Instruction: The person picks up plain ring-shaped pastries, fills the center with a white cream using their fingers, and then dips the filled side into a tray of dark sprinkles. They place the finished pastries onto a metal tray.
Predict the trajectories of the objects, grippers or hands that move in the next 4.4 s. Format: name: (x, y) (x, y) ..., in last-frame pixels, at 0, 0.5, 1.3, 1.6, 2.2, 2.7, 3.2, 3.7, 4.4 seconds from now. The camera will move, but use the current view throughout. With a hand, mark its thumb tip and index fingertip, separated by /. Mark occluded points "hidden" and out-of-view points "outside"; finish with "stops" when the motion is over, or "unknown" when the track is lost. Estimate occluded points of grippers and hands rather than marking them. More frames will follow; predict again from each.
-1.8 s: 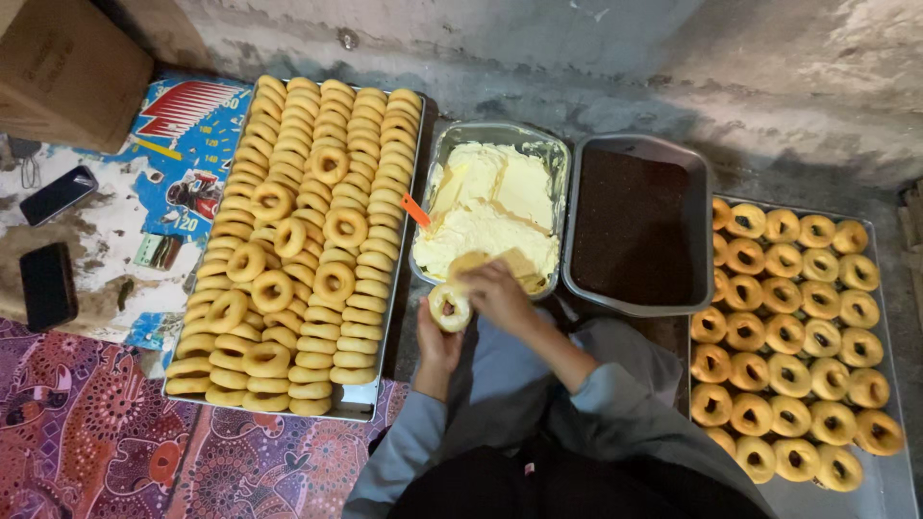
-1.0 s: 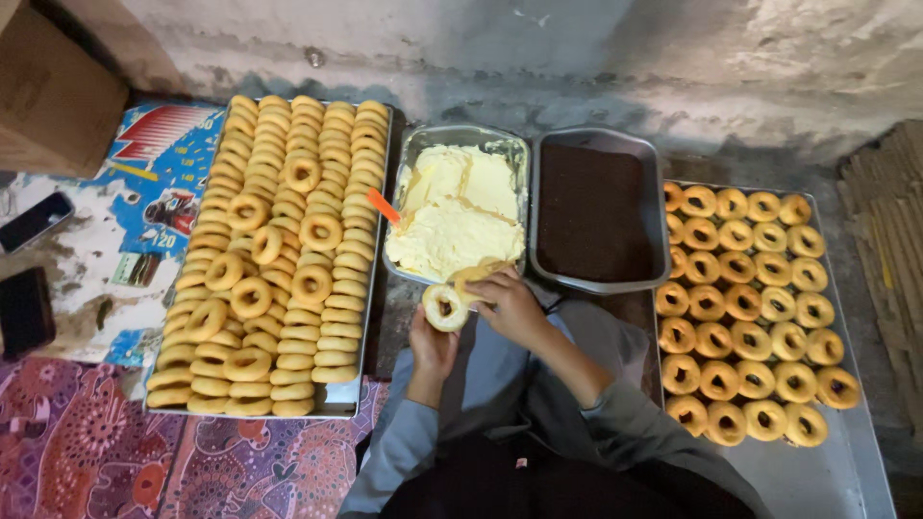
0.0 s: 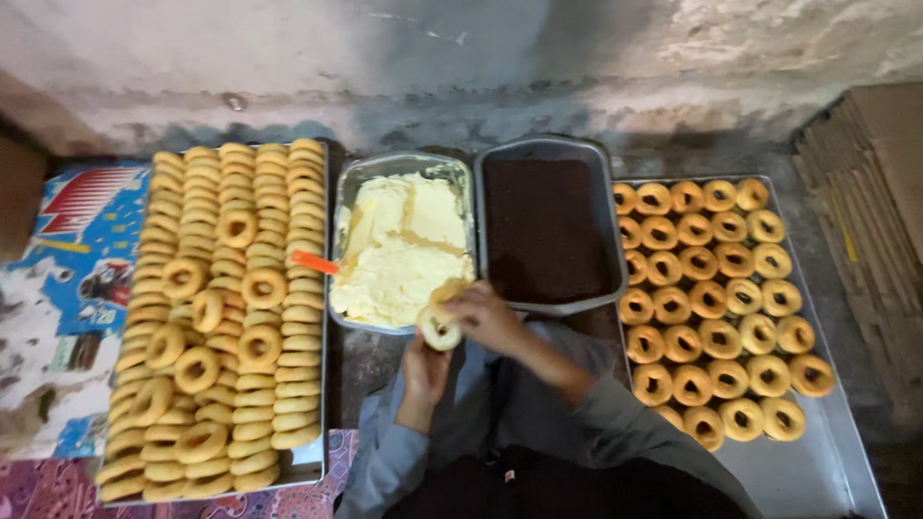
ring-shaped pastry: (440, 330) (533, 267) (602, 271) (813, 404) (830, 422) (817, 414) stops
ring-shaped pastry: (450, 298) (575, 265) (583, 275) (793, 413) hidden hidden hidden hidden hidden
ring-shaped pastry: (294, 437) (294, 437) (294, 437) (294, 437) (294, 437) (317, 420) (340, 402) (374, 369) (378, 341)
ring-shaped pastry: (296, 421) (296, 421) (296, 421) (296, 421) (296, 421) (322, 405) (348, 389) (377, 367) (375, 324)
left hand: (417, 329)/(433, 314) (532, 264)/(527, 256) (552, 269)/(552, 258) (466, 297)/(450, 275) (290, 459)/(265, 472) (309, 403)/(262, 415) (350, 402)/(318, 405) (352, 360)/(360, 353) (347, 336)/(374, 320)
right hand: (463, 314)/(456, 299) (593, 265)/(587, 257) (623, 276)/(611, 265) (823, 407)/(817, 393) (838, 416)/(822, 420) (715, 376)/(738, 373) (438, 389)/(440, 364) (387, 410)/(373, 383) (389, 342)/(377, 333)

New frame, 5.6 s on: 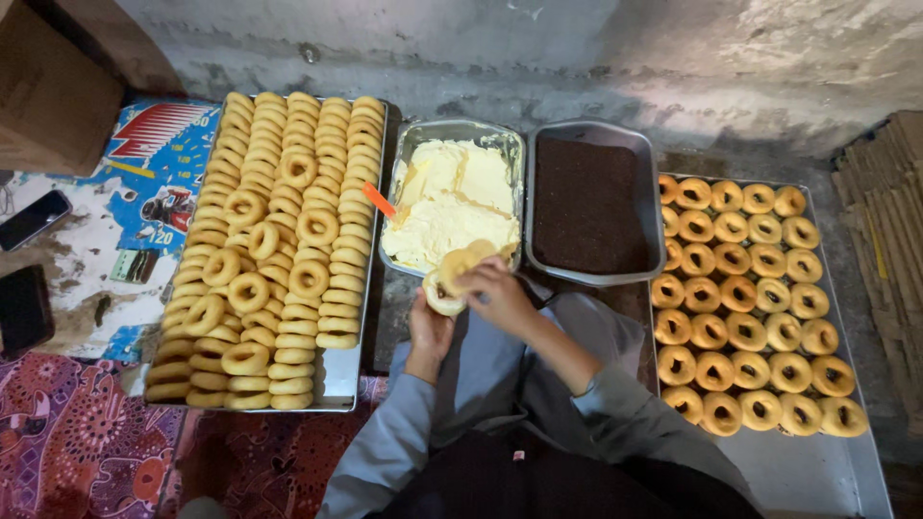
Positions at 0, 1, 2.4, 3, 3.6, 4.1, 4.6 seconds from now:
ring-shaped pastry: (444, 296) (562, 261) (792, 429) (690, 456) stops
ring-shaped pastry: (459, 268) (607, 252) (774, 439) hidden hidden hidden hidden
ring-shaped pastry: (337, 340) (337, 340) (337, 340) (337, 340) (332, 364) (464, 336) (426, 308)
ring-shaped pastry: hidden hidden outside outside (729, 466) (472, 317) (461, 241)
left hand: (418, 289)/(440, 275) (556, 258)/(560, 259) (458, 274)/(447, 262) (348, 347)/(320, 353) (335, 345)/(318, 352) (442, 313)/(454, 307) (399, 300)/(420, 293)
right hand: (466, 297)/(459, 284) (605, 261)/(605, 250) (771, 427)/(790, 422) (691, 448)/(694, 451) (719, 449)/(741, 444) (475, 313)/(478, 294) (455, 268)/(451, 254)

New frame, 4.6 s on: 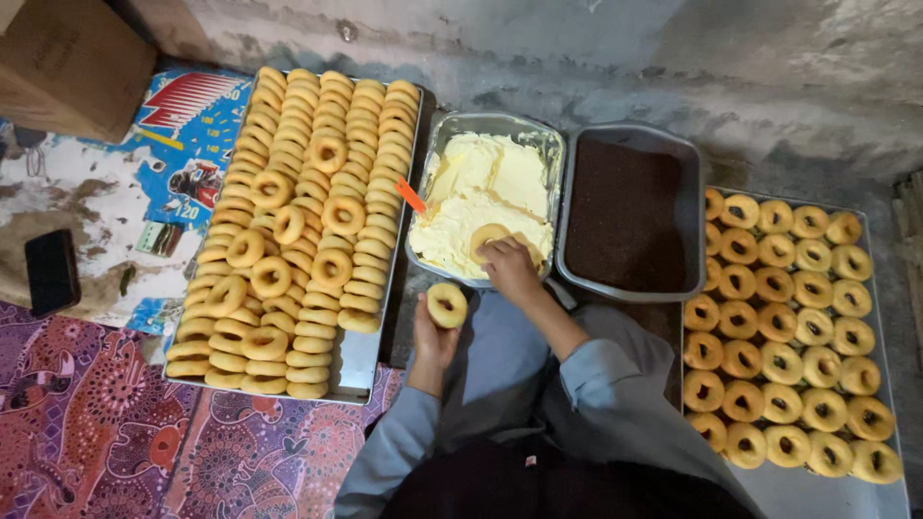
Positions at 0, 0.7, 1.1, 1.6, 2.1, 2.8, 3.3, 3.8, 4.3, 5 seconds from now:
ring-shaped pastry: (447, 304) (444, 298) (452, 298) (538, 284) (609, 243) (691, 274) outside outside outside hidden
ring-shaped pastry: (490, 241) (458, 280) (467, 282) (593, 250) (646, 263) (668, 285) hidden hidden hidden hidden
ring-shaped pastry: (358, 320) (358, 320) (358, 320) (358, 320) (358, 320) (358, 320) (358, 320) (358, 320) (361, 310) (460, 332)
ring-shaped pastry: (361, 303) (361, 303) (361, 303) (361, 303) (361, 303) (361, 303) (361, 303) (361, 303) (406, 309) (468, 318)
left hand: (421, 295)/(443, 289) (424, 291)/(446, 277) (435, 293)/(453, 278) (517, 277)/(531, 269) (599, 245)/(597, 242) (621, 247)/(606, 230) (476, 281)/(466, 264) (358, 349)/(330, 348) (364, 301)/(343, 313) (439, 315)/(440, 309)
right hand: (482, 269)/(479, 254) (463, 304)/(455, 288) (474, 305)/(466, 290) (590, 268)/(594, 255) (666, 264)/(666, 250) (700, 287)/(691, 278) outside/(776, 500) outside/(686, 493) (707, 406)/(734, 393) (481, 347)/(483, 319)

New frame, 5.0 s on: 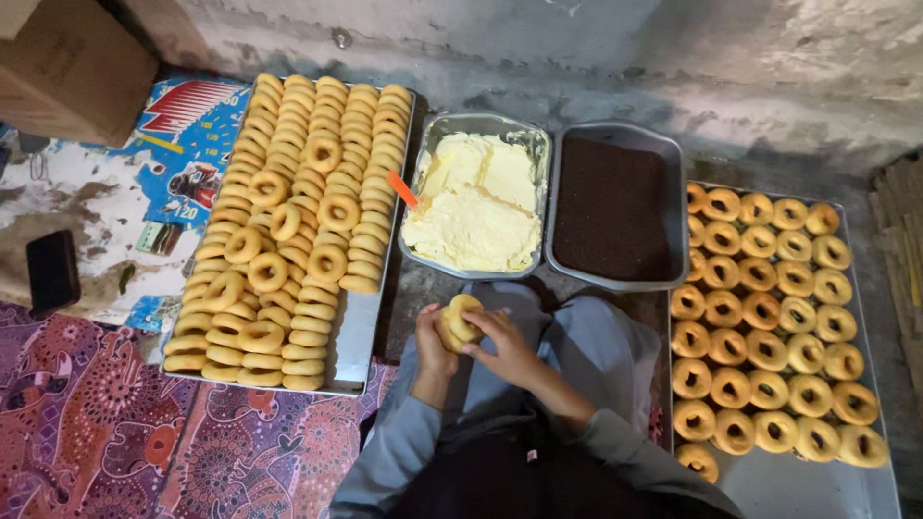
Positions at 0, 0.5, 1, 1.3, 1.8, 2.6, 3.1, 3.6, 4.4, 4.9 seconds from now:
ring-shaped pastry: (454, 329) (445, 294) (444, 292) (451, 286) (451, 290) (466, 293) (546, 267) (598, 229) (710, 295) (785, 502)
ring-shaped pastry: (463, 316) (474, 252) (459, 263) (491, 236) (460, 264) (498, 256) (617, 257) (632, 256) (682, 303) hidden
left hand: (434, 312)/(435, 306) (419, 288)/(440, 279) (420, 287)/(443, 273) (424, 285)/(444, 271) (430, 286)/(447, 272) (441, 291)/(460, 278) (524, 263)/(540, 256) (585, 234)/(580, 240) (609, 250)/(587, 217) (420, 317)/(394, 308)
right hand: (474, 340)/(476, 312) (472, 276)/(464, 262) (467, 285)/(458, 272) (483, 260)/(476, 249) (470, 289)/(460, 275) (494, 275)/(488, 259) (613, 260)/(613, 250) (651, 263)/(648, 249) (715, 312)/(708, 304) (754, 517)/(769, 489)

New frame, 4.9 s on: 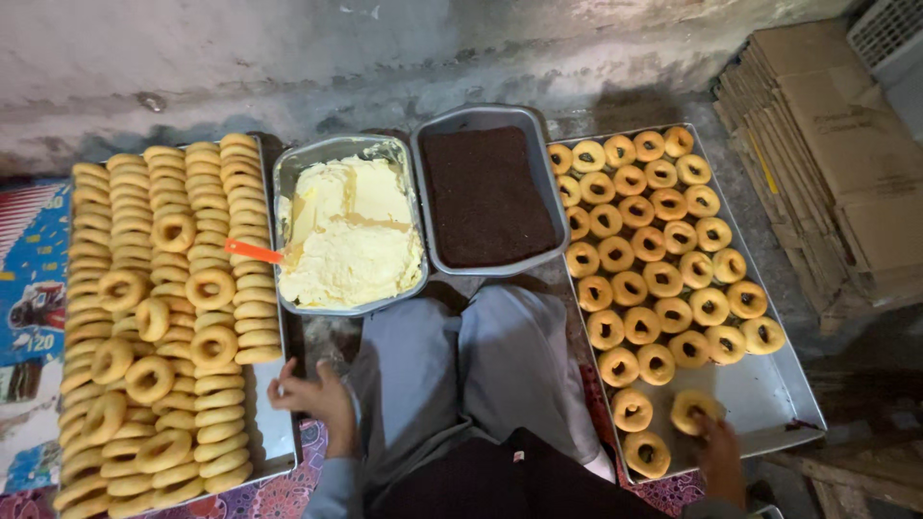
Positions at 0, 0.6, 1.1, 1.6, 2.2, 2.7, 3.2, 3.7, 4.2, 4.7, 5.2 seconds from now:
ring-shaped pastry: (694, 411) (658, 397) stops
ring-shaped pastry: (258, 355) (252, 337) (296, 369) (371, 354) (346, 324) (346, 326) (351, 328) (431, 289) (469, 223) (474, 219) (712, 346)
ring-shaped pastry: (257, 339) (278, 349) (297, 358) (372, 345) (343, 293) (339, 301) (345, 308) (451, 245) (511, 231) (477, 236) hidden
left hand: (320, 363)/(289, 364) (267, 330)/(218, 337) (295, 361)/(272, 372) (347, 345)/(358, 338) (317, 325)/(341, 306) (323, 328)/(344, 307) (328, 328)/(349, 307) (412, 287)/(429, 278) (467, 233)/(463, 232) (459, 230)/(470, 225) (438, 250)/(415, 225)
right hand: (685, 428)/(690, 399) (685, 367)/(719, 370) (478, 320)/(478, 306) (383, 368)/(374, 328) (356, 313)/(343, 304) (352, 320)/(342, 312) (356, 330)/(344, 324) (456, 255)/(452, 244) (529, 227)/(522, 217) (491, 221)/(508, 202) (720, 343)/(721, 339)

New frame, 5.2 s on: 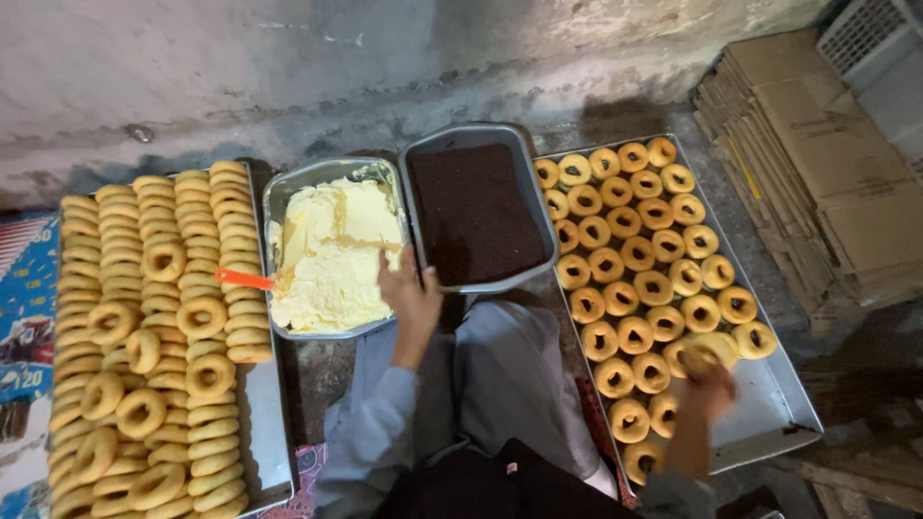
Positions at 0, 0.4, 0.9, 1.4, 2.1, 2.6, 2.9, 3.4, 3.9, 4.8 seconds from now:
ring-shaped pastry: (707, 355) (691, 395) (679, 394) stops
ring-shaped pastry: (209, 376) (209, 376) (211, 372) (258, 368) (333, 362) (348, 356) (339, 348) (336, 346) (346, 340) (463, 261)
ring-shaped pastry: (156, 483) (156, 483) (156, 483) (152, 473) (394, 345) (350, 276) (319, 342) (318, 337) (327, 328) (506, 247)
left hand: (429, 271)/(404, 247) (264, 405)/(240, 406) (185, 388)/(175, 404) (167, 463)/(119, 509) (328, 366)/(328, 353) (320, 364)/(335, 347) (311, 350)/(328, 330) (306, 347)/(329, 325) (316, 338)/(339, 318) (466, 265)/(458, 257)
right hand: (715, 350)/(715, 345) (701, 390)/(697, 390) (668, 352)/(691, 344) (587, 306)/(600, 293) (395, 334)/(392, 325) (368, 302)/(352, 294) (347, 352)/(330, 342) (347, 345)/(330, 335) (353, 340)/(340, 330) (523, 247)/(515, 239)

